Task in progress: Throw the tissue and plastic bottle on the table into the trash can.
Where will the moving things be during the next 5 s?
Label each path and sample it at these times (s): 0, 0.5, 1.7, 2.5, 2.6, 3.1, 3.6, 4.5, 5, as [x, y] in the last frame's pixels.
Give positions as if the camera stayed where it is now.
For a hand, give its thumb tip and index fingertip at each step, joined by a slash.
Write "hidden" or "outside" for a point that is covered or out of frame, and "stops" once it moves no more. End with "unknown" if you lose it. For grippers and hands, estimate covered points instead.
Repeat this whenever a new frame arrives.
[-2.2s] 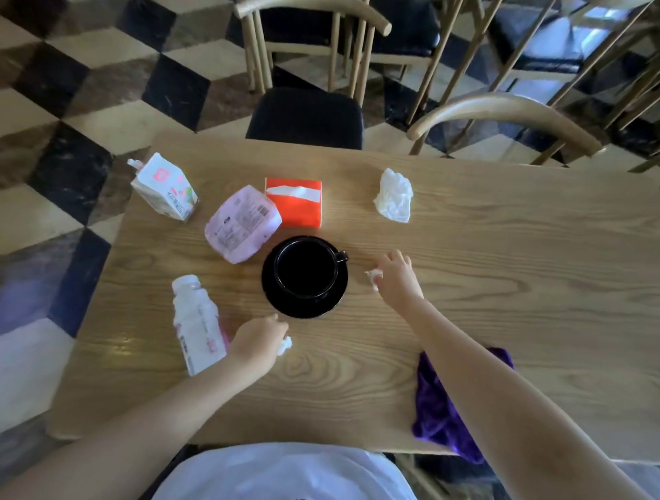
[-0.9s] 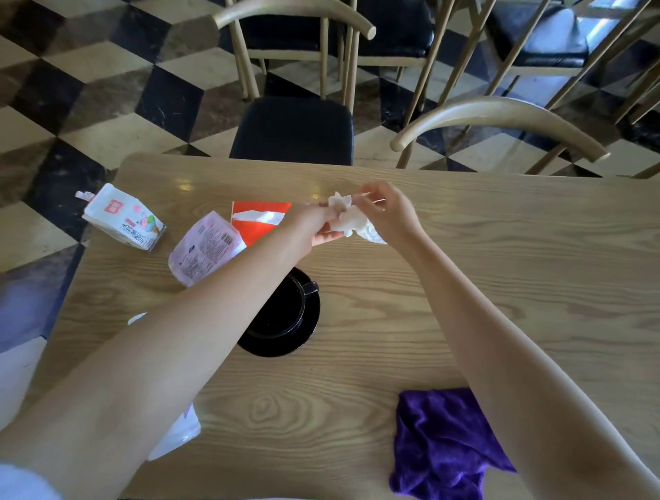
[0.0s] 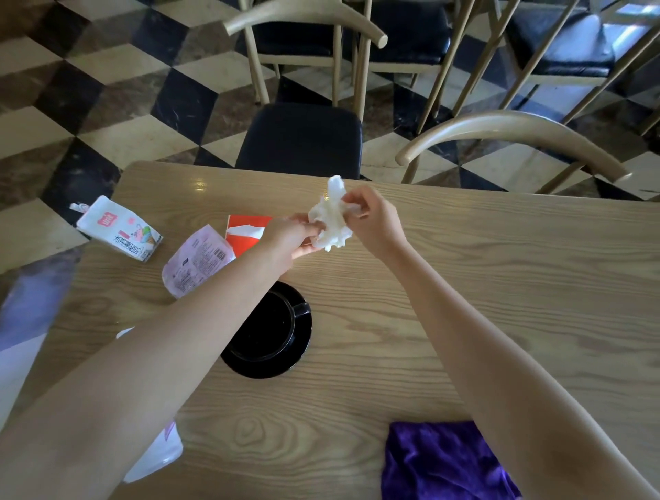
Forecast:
large crumpled white tissue: [331, 216] [268, 227] [77, 291] [40, 302] [25, 309] hidden hidden hidden outside
lilac plastic pouch: [197, 262] [197, 262] [183, 247] [81, 253] [68, 258] [30, 286] outside outside outside
white plastic bottle: [155, 445] [155, 445] [155, 445] [155, 445] [155, 445] [155, 445] [103, 375] outside [97, 489]
left hand: [322, 231]/[321, 223] [275, 232]/[283, 231] [71, 292]/[87, 289] [77, 280]/[52, 282] [54, 277]/[42, 270] [23, 296]/[40, 284] outside/[0, 316] outside outside
right hand: [348, 210]/[343, 199] [287, 240]/[276, 228] [202, 235]/[212, 232] [119, 258]/[147, 234] [105, 255]/[116, 232] [118, 372]/[161, 341] [110, 384]/[154, 349] outside [87, 496]/[116, 469]

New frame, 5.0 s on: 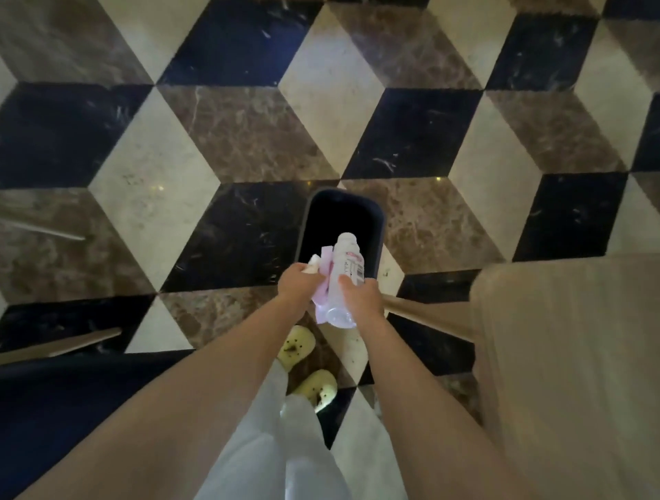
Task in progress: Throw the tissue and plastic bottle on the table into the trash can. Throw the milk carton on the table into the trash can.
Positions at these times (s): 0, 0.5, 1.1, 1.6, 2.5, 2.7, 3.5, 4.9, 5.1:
lilac plastic pouch: [323, 283] [329, 259] hidden hidden hidden hidden hidden hidden hidden
white plastic bottle: [344, 280] [341, 269] [342, 256] stops
white milk carton: outside outside outside outside outside outside outside outside [413, 83]
left hand: [323, 272]/[317, 270] [328, 245]/[330, 250] [321, 251]/[322, 253] [305, 197]/[299, 200] outside outside outside outside [423, 82]/[421, 67]
right hand: [341, 277]/[356, 284] [340, 258]/[351, 270] [338, 263]/[348, 251] [352, 215]/[371, 185] outside outside outside unknown

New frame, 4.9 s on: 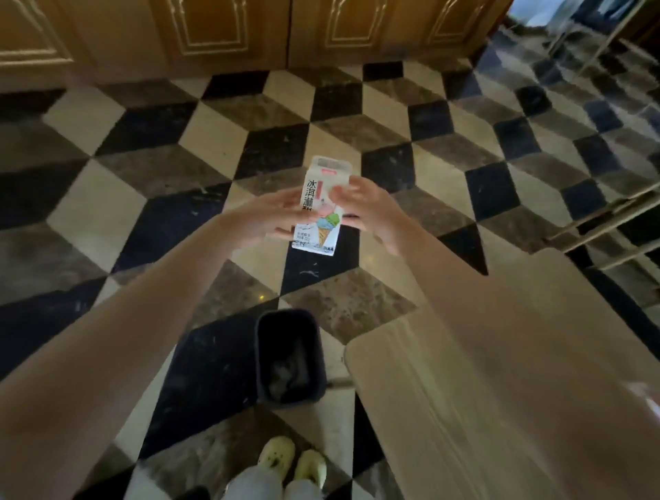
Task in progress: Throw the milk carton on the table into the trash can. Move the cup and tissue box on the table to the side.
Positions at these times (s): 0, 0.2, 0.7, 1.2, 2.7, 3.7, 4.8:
white milk carton: [322, 206] [277, 268] [277, 365] [282, 372] hidden hidden hidden
black cup and saucer: [578, 495] [578, 495] [578, 495] [578, 495] [578, 495] [578, 495] outside
left hand: [321, 223]/[326, 200] [275, 279]/[276, 266] [271, 375]/[270, 361] [278, 381]/[275, 376] [457, 219]/[454, 216] [648, 491]/[610, 432] outside
right hand: [327, 194]/[328, 188] [283, 256]/[286, 254] [283, 354]/[279, 356] [290, 375]/[290, 368] [496, 277]/[489, 258] outside outside

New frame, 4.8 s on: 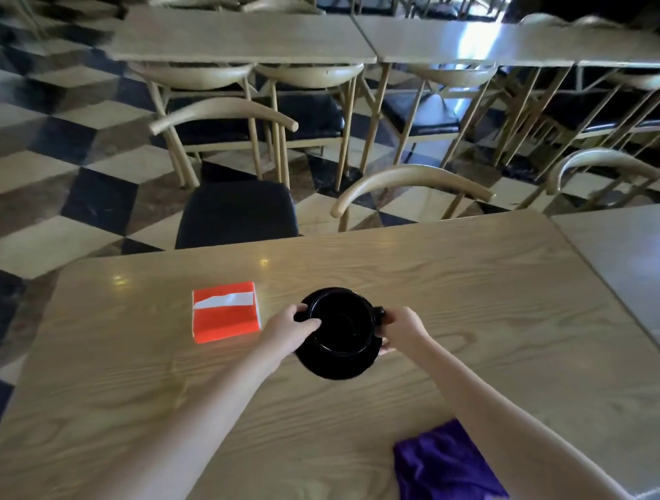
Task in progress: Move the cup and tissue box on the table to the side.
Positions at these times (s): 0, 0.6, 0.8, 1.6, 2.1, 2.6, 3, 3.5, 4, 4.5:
black cup and saucer: [338, 331] [443, 281] [458, 281] [466, 279] stops
orange tissue box: [226, 311] [226, 311] [226, 311] [226, 311] [226, 311] [227, 308] [303, 304] [506, 344] [521, 357] [518, 358]
left hand: [321, 320]/[311, 308] [437, 268]/[426, 266] [452, 268]/[446, 263] [445, 266]/[433, 254] [292, 291]/[287, 253] [206, 322]/[199, 303] [283, 307]/[274, 282] [482, 352]/[470, 315] [496, 380]/[478, 351] [423, 460]/[407, 434]
right hand: [384, 335]/[371, 331] [483, 285]/[470, 275] [494, 287]/[483, 277] [492, 253]/[495, 243] [339, 279]/[345, 270] [248, 323]/[252, 317] [324, 326]/[322, 322] [531, 371]/[522, 356] [547, 373]/[536, 365] [467, 444]/[455, 412]

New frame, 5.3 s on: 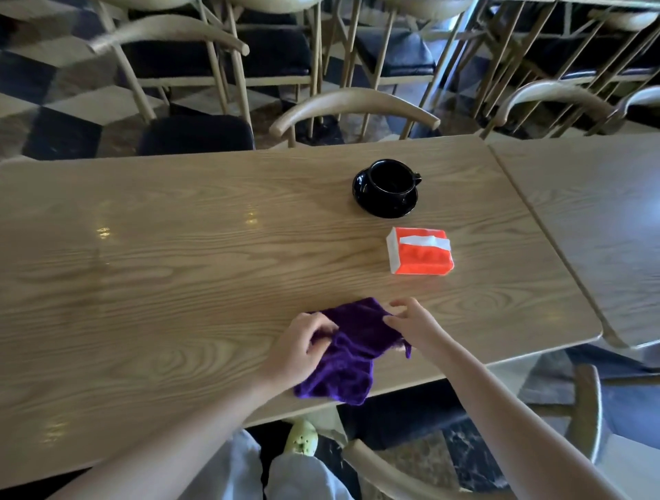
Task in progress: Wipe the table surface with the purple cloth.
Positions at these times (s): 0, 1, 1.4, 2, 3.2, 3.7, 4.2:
purple cloth: [349, 348] [318, 326] [248, 205] [246, 294] [246, 265] [226, 196] [239, 257]
left hand: [327, 336]/[335, 333] [279, 265]/[283, 265] [191, 152]/[193, 148] [192, 277]/[194, 269] [185, 299]/[169, 279] stops
right hand: [383, 320]/[389, 305] [335, 299]/[330, 287] [304, 164]/[308, 158] [267, 268]/[264, 262] [215, 261]/[211, 245] [200, 187]/[199, 174] [210, 252]/[209, 238]

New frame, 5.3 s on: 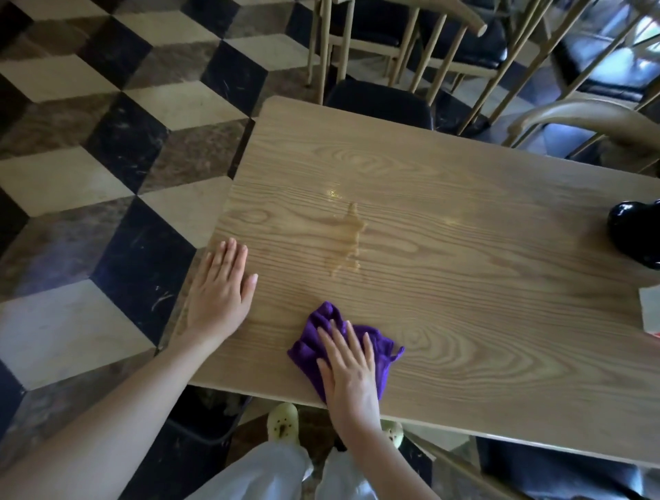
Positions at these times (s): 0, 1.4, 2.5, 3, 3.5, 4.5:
purple cloth: [340, 353] [365, 252] [341, 181] [402, 158] [273, 121] [385, 144]
left hand: [254, 276]/[235, 250] [268, 257]/[250, 234] [281, 212]/[261, 192] stops
right hand: [322, 350]/[321, 330] [351, 259]/[348, 239] [331, 189]/[323, 169] [393, 149]/[394, 130] [259, 122]/[251, 100] [380, 141]/[376, 127]

